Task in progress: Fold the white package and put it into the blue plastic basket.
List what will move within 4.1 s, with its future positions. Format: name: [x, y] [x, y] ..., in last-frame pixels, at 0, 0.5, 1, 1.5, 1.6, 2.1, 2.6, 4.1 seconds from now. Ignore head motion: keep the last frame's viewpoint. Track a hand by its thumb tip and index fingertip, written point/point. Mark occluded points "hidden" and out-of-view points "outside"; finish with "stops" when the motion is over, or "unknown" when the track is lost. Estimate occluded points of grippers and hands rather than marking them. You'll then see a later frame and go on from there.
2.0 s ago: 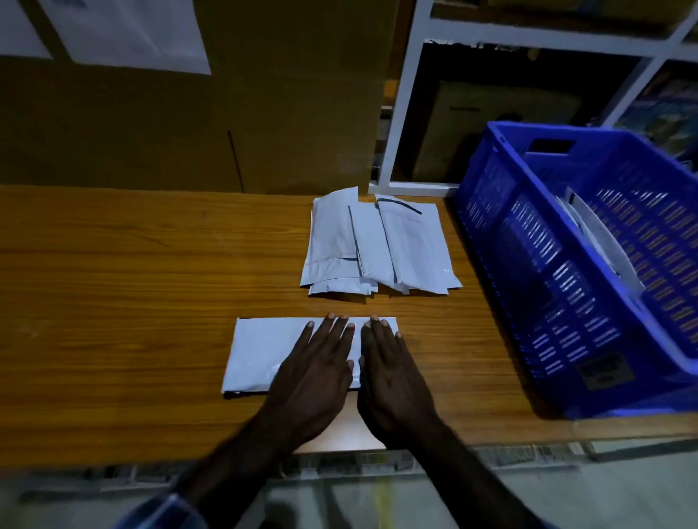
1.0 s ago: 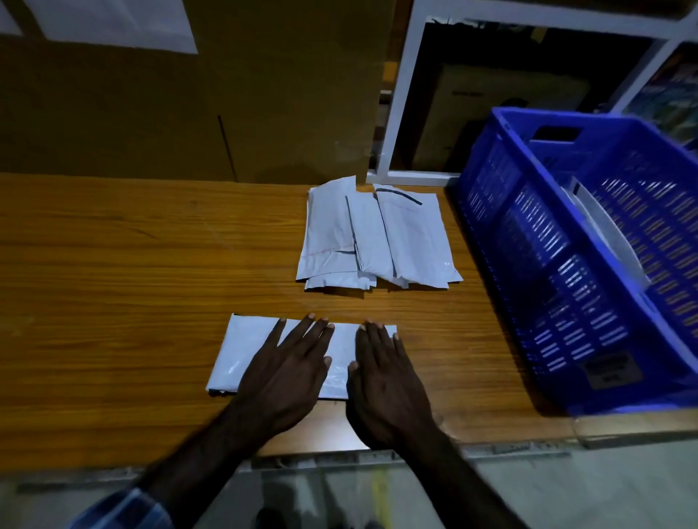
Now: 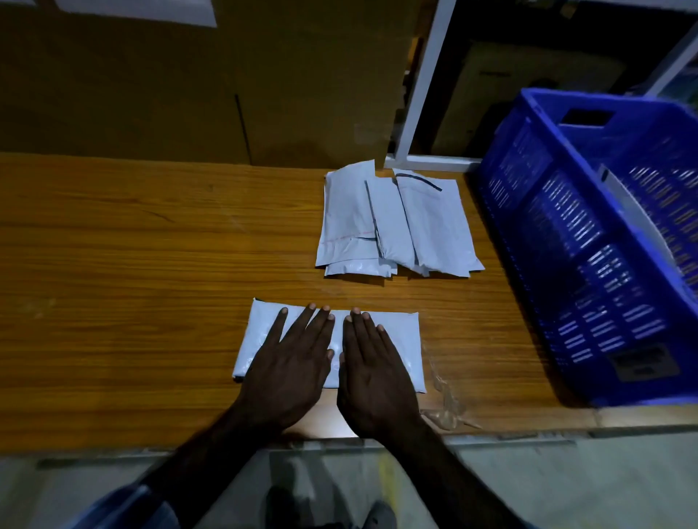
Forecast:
left hand: [328, 348]/[327, 316] [292, 346]/[295, 313] [289, 339]/[292, 306] [279, 343]/[280, 315] [279, 345]/[278, 318] [285, 338]/[283, 308] [298, 341]/[298, 311] [338, 339]/[336, 311]
right hand: [347, 357]/[353, 322] [334, 378]/[332, 316] [313, 373]/[315, 310] [294, 358]/[299, 321] [288, 351]/[298, 322] [310, 344]/[319, 308] [322, 338]/[326, 310] [355, 338]/[361, 309]

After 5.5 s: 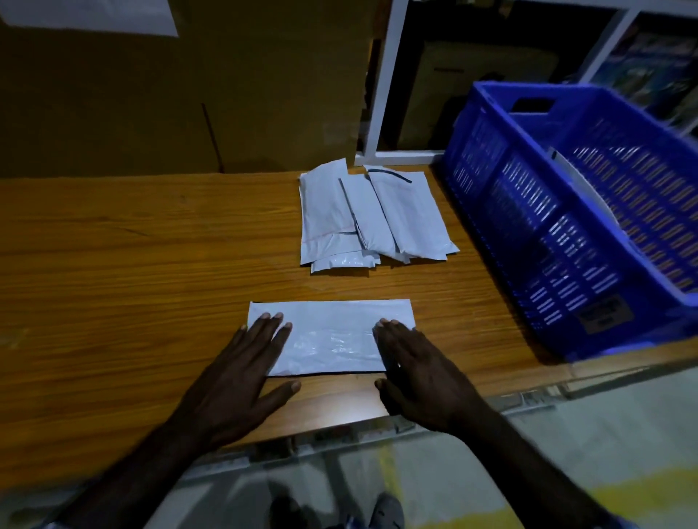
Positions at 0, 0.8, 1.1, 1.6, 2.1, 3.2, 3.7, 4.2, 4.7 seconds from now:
long white package: [332, 336] [375, 287] [501, 188] outside [603, 163] [539, 214] [546, 213] [554, 215] [554, 215]
left hand: [297, 382]/[289, 321] [307, 317]/[326, 283] [422, 182]/[456, 159] [695, 40]/outside [602, 112]/[615, 116] [548, 157]/[559, 164] [564, 155]/[569, 159] [611, 118]/[619, 110] [586, 150]/[589, 131]
right hand: [378, 377]/[379, 327] [441, 329]/[431, 297] [643, 239]/[619, 210] outside outside [606, 231]/[599, 193] [609, 232]/[604, 189] [672, 146]/[664, 132] [694, 109]/[674, 101]

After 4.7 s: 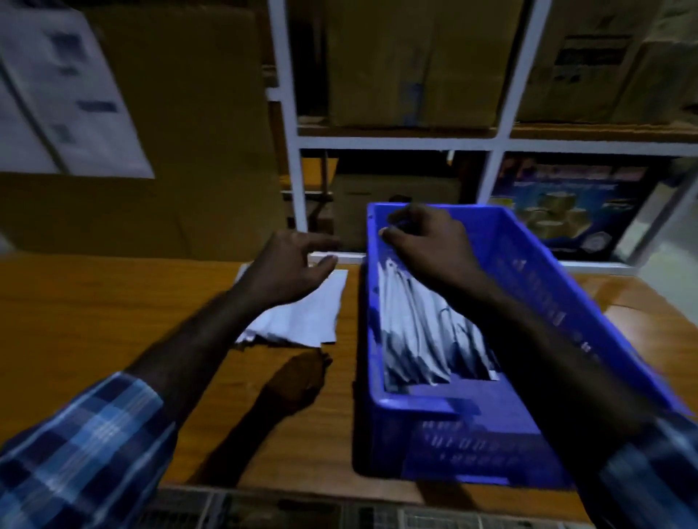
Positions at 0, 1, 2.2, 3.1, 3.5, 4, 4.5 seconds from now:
small white package: hidden [271, 301] [204, 350] [231, 411] stops
left hand: [330, 256]/[339, 243] [177, 381]/[173, 363] [114, 354]/[128, 333] [173, 400]/[187, 372] [176, 404]/[188, 378] [195, 393]/[209, 371] [204, 393]/[217, 372]
right hand: [383, 229]/[385, 223] [248, 294]/[279, 291] [189, 355]/[211, 353] [188, 401]/[201, 371] [186, 403]/[200, 373] [214, 414]/[221, 373] [225, 391]/[238, 362]

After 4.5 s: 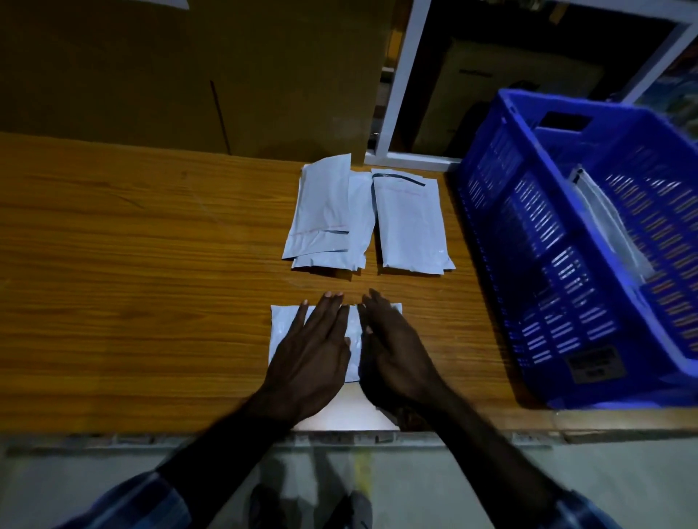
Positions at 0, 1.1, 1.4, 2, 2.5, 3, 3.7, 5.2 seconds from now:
left hand: [344, 336]/[338, 308] [338, 340]/[333, 308] [337, 344]/[335, 311] [318, 346]/[313, 309] [333, 333]/[332, 302] [333, 333]/[329, 302] [332, 328]/[333, 295] [305, 314]/[299, 293]
right hand: [370, 334]/[367, 297] [364, 342]/[367, 305] [362, 342]/[368, 307] [339, 344]/[340, 309] [353, 328]/[358, 302] [352, 332]/[360, 297] [347, 334]/[354, 298] [379, 332]/[380, 329]

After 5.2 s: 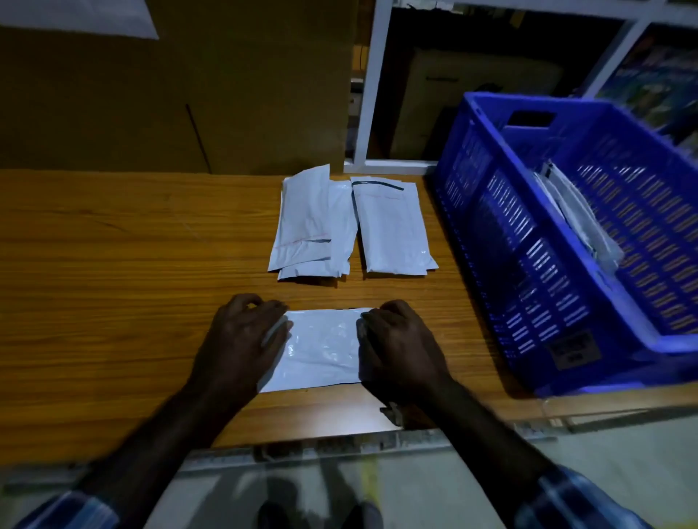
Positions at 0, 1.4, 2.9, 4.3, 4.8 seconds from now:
small white package: [325, 348] [320, 338] [317, 336] stops
left hand: [291, 323]/[285, 303] [282, 350]/[284, 317] [310, 323]/[308, 312] [319, 331]/[318, 303] [308, 336]/[306, 306]
right hand: [366, 335]/[367, 332] [310, 368]/[309, 323] [324, 360]/[338, 312] [348, 341]/[359, 306] [325, 349]/[336, 311]

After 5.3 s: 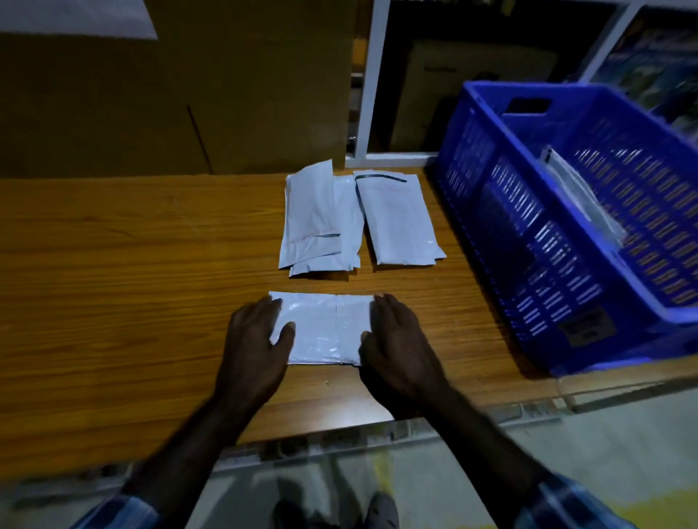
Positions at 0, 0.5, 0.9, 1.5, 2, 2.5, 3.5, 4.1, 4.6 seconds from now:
small white package: [325, 328] [327, 324] [321, 291] [555, 167] outside [654, 172] [591, 208] [634, 196] hidden
left hand: [292, 318]/[278, 297] [289, 334]/[257, 291] [272, 295]/[280, 279] [435, 142]/[457, 125] outside [589, 141]/[607, 146] [573, 163]/[579, 177] [599, 139]/[611, 138] [536, 167]/[534, 147]
right hand: [367, 332]/[377, 303] [377, 333]/[384, 281] [386, 316]/[381, 290] [648, 222]/[619, 207] outside [696, 202]/[673, 170] [596, 232]/[587, 221] [654, 181]/[639, 167] [640, 115]/[608, 109]

